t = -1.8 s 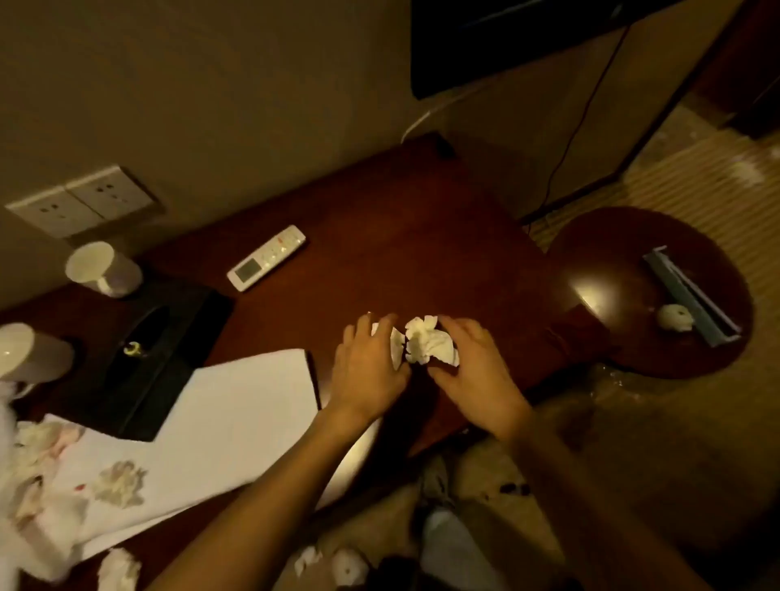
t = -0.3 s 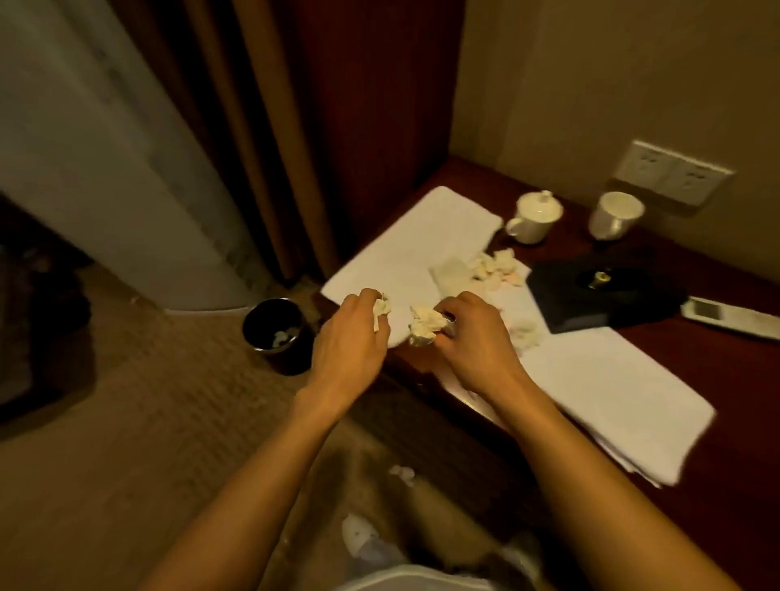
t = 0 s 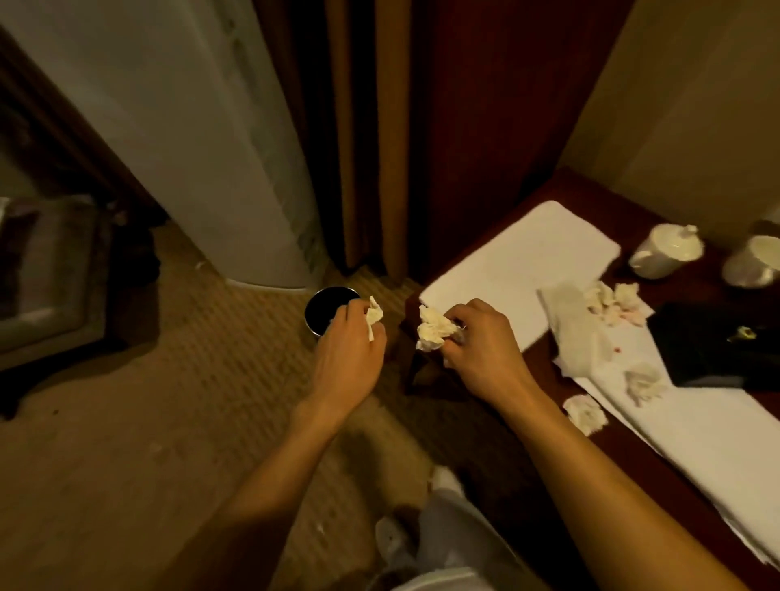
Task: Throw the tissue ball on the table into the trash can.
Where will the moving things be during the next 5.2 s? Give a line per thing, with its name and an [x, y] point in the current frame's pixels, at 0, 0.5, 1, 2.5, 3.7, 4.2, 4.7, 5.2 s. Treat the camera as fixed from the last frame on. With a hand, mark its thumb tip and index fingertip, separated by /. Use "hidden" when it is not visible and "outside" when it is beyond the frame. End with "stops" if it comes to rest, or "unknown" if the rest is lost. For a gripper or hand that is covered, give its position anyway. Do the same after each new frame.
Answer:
small crumpled white tissue: [373, 316] [309, 254] [312, 272] hidden hidden hidden hidden hidden
crumpled white tissue ball: [434, 328] [343, 256] [328, 274] hidden hidden hidden hidden hidden
loose white tissue sheet: [575, 329] [575, 329] [575, 329] [575, 329] [590, 347] [565, 336] [570, 324] [546, 327]
crumpled white tissue ball: [643, 384] [643, 384] [643, 384] [643, 384] [627, 372] [613, 356] [612, 345] [600, 327]
crumpled yellowish tissue ball: [600, 300] [600, 300] [600, 300] [600, 300] [600, 300] [571, 298] [536, 293] [536, 293]
left hand: [375, 317]/[369, 305] [309, 261]/[304, 246] [312, 280]/[308, 267] [455, 224]/[459, 208] [579, 346]/[600, 329] [559, 327]/[566, 321] [564, 314]/[566, 307] [539, 312]/[546, 311]
right hand: [438, 332]/[439, 321] [345, 259]/[347, 254] [330, 278]/[331, 276] [485, 250]/[505, 241] [627, 374]/[636, 364] [610, 349]/[625, 344] [611, 336]/[611, 334] [595, 324]/[595, 315]

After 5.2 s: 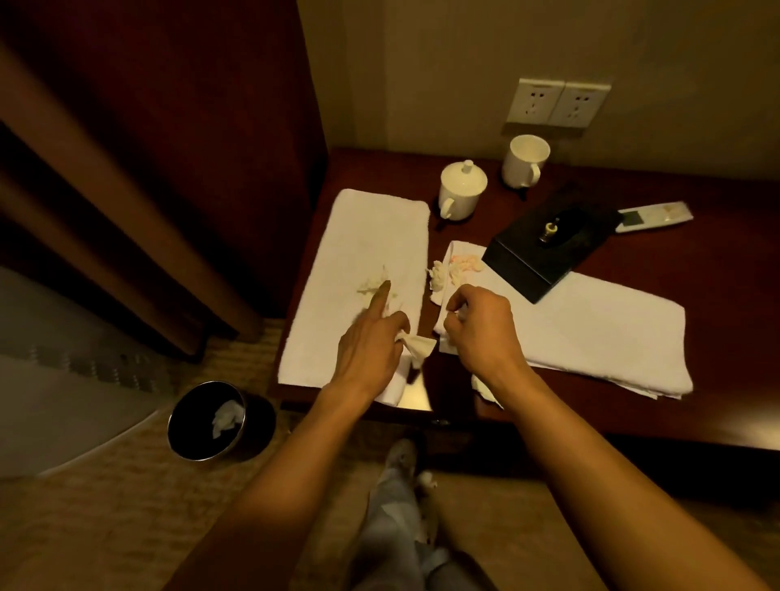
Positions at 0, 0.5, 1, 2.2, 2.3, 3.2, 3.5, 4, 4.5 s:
loose white tissue sheet: [414, 345] [384, 335] [188, 352] [198, 419] [201, 420] hidden hidden hidden hidden
crumpled white tissue ball: [457, 311] [347, 319] [225, 328] [206, 411] [206, 415] hidden hidden hidden hidden
crumpled yellowish tissue ball: [373, 288] [373, 288] [373, 288] [373, 288] [373, 288] [373, 288] [373, 288] [373, 288] [400, 327]
left hand: [399, 334]/[405, 328] [358, 332]/[371, 322] [168, 355]/[175, 341] [197, 430]/[190, 413] [202, 432]/[191, 415] [109, 346]/[124, 345] [213, 320]/[205, 292] [371, 346]/[367, 311] [401, 331]/[405, 314]
right hand: [452, 314]/[446, 304] [421, 323]/[414, 317] [228, 330]/[221, 331] [207, 415]/[209, 404] [208, 417]/[211, 404] [126, 350]/[137, 357] [219, 327]/[231, 325] [422, 347]/[434, 339] [473, 377]/[490, 362]

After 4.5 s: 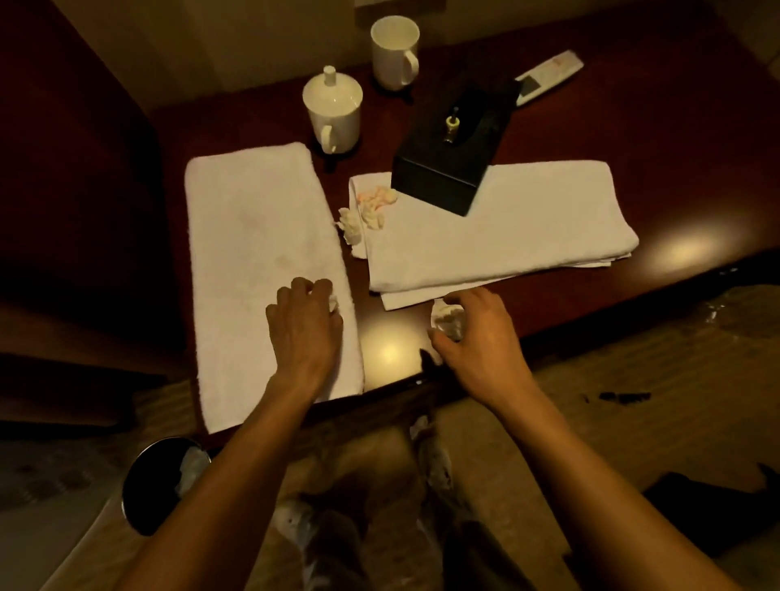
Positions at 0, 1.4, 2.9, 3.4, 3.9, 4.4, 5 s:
crumpled yellowish tissue ball: [331, 302] [294, 327] hidden hidden hidden hidden hidden
crumpled white tissue wad: [447, 319] [310, 324] hidden hidden hidden hidden hidden
left hand: [332, 308]/[329, 285] [304, 331]/[299, 308] [93, 517]/[55, 500] [32, 434]/[11, 406] [250, 237]/[221, 204] [367, 219]/[352, 214] [355, 209]/[344, 189]
right hand: [434, 327]/[445, 302] [304, 333]/[297, 315] [88, 517]/[79, 484] [40, 447]/[21, 415] [249, 224]/[245, 187] [362, 229]/[371, 170] [363, 207]/[365, 199]

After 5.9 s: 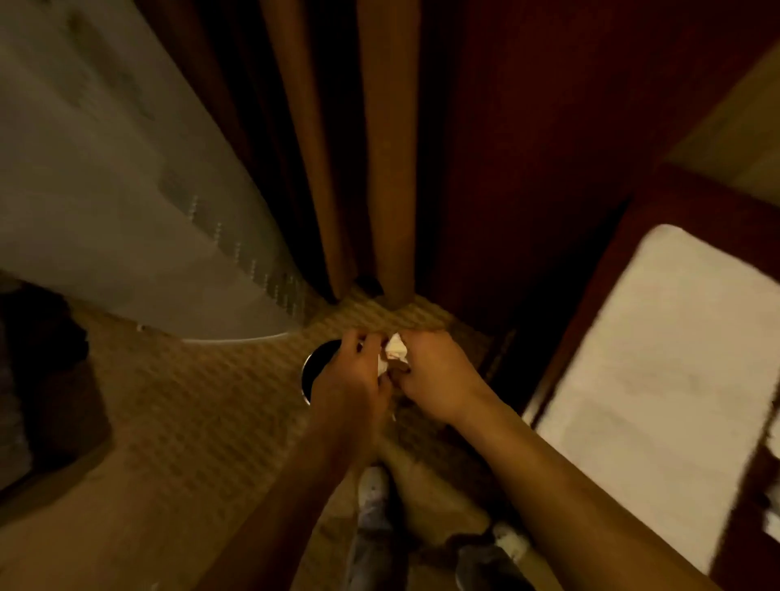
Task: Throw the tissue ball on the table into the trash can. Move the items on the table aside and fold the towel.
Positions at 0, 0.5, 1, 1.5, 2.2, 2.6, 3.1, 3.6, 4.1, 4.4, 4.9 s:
pink-stained crumpled tissue: [392, 352] [335, 357] hidden hidden hidden hidden hidden hidden hidden hidden hidden
left hand: [393, 380]/[391, 353] [325, 365]/[321, 333] [335, 383]/[321, 343] [459, 356]/[453, 302] outside outside outside outside outside outside outside
right hand: [399, 367]/[394, 359] [331, 364]/[330, 346] [334, 388]/[340, 348] [502, 373]/[532, 319] outside outside outside outside outside outside outside

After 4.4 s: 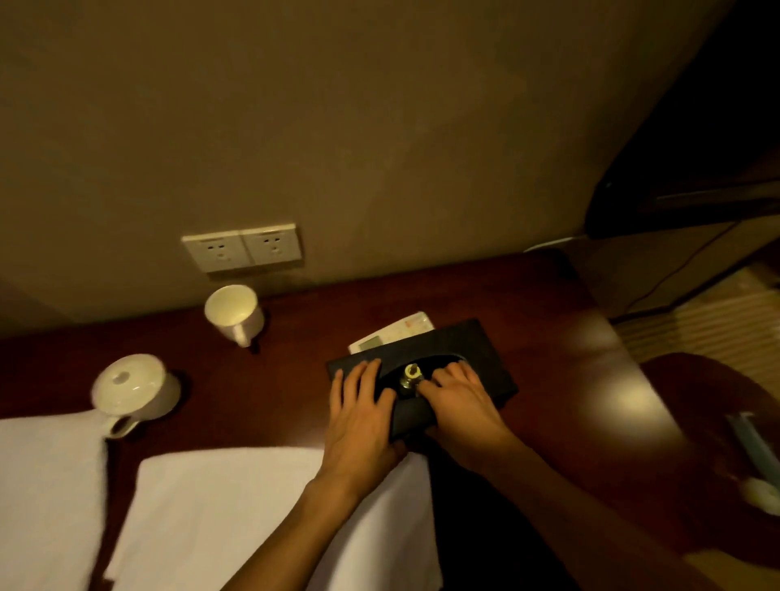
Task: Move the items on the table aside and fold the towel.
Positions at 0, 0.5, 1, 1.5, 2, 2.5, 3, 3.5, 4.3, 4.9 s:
black tissue box: [420, 375] [565, 344] [558, 348] stops
white folded towel: [250, 518] [250, 518] [250, 518] [282, 522] [340, 522] [507, 446] [510, 473] stops
white remote control: [391, 333] [391, 333] [391, 333] [391, 333] [391, 333] [391, 333] [391, 333] [399, 335] [463, 349] [463, 349]
white lidded cup: [134, 392] [134, 392] [134, 392] [134, 392] [134, 392] [134, 392] [134, 392] [134, 392] [134, 392] [147, 372]
left hand: [403, 443]/[393, 397] [555, 378]/[546, 340] [511, 387]/[503, 340] [239, 543]/[193, 500] [271, 515]/[241, 470] [511, 455]/[470, 410] [463, 368]/[430, 334] [400, 349]/[383, 322] [396, 360]/[361, 330] [173, 376]/[126, 337]
right hand: [418, 417]/[410, 382] [570, 375]/[566, 346] [514, 386]/[515, 350] [285, 532]/[301, 464] [334, 502]/[352, 479] [562, 416]/[567, 398] [498, 381]/[496, 364] [404, 347]/[392, 319] [396, 359]/[381, 323] [192, 340]/[216, 278]

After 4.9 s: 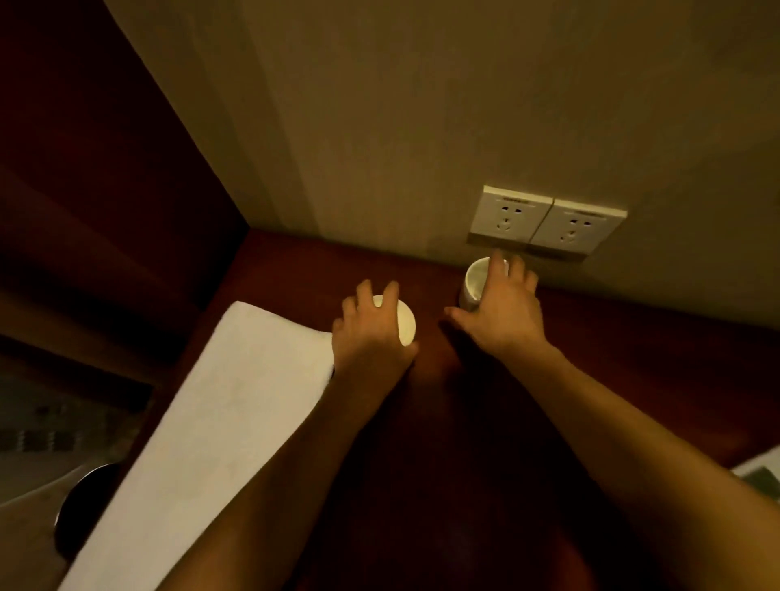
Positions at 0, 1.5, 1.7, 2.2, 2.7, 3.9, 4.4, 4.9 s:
long white folded towel: [207, 445] [207, 445] [207, 445] [207, 445] [217, 463] outside outside outside
white lidded cup: [390, 322] outside outside outside stops
white open mug: [483, 284] outside outside outside stops
left hand: [422, 342]/[392, 280] outside outside [530, 397]/[505, 314] [287, 530]/[240, 459] outside outside outside
right hand: [448, 308]/[496, 248] outside outside [540, 394]/[556, 323] [267, 404]/[311, 332] outside outside outside

